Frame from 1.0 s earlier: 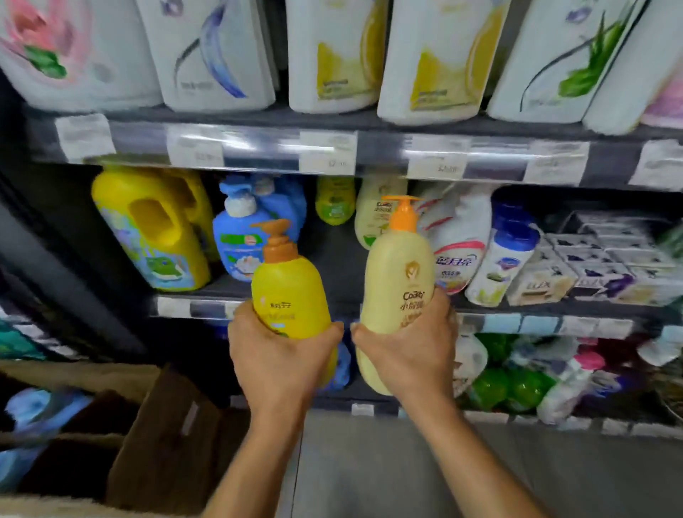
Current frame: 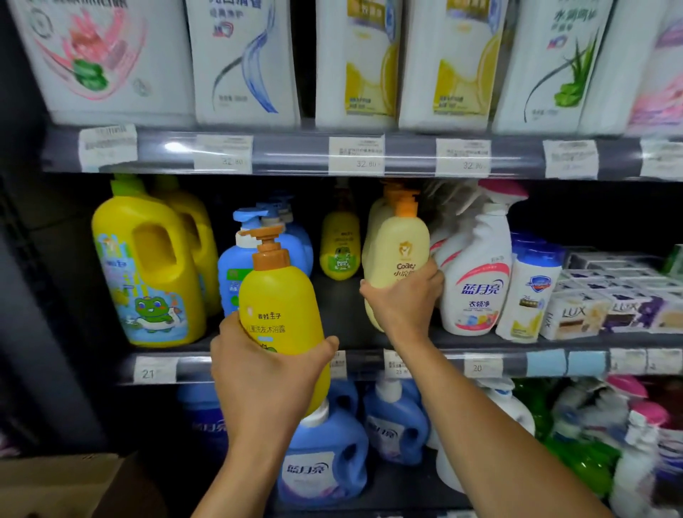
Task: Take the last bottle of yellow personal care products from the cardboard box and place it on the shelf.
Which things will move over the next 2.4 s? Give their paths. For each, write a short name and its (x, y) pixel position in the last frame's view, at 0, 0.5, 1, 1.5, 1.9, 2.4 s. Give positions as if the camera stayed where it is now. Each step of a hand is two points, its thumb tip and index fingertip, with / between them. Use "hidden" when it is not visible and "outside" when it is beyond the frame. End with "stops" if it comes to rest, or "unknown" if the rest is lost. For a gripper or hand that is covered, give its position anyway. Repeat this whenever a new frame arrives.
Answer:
bright yellow pump bottle with frog label: (281, 318) (309, 298) (343, 264) (335, 271) (338, 269) (339, 266)
left hand: (338, 337)/(267, 319) (361, 312)/(294, 298) (382, 286)/(328, 265) (368, 315)/(311, 289) (368, 305)/(320, 299) (374, 305)/(316, 299)
right hand: (361, 281)/(422, 261) (360, 289)/(433, 257) (412, 386)/(418, 338) stops

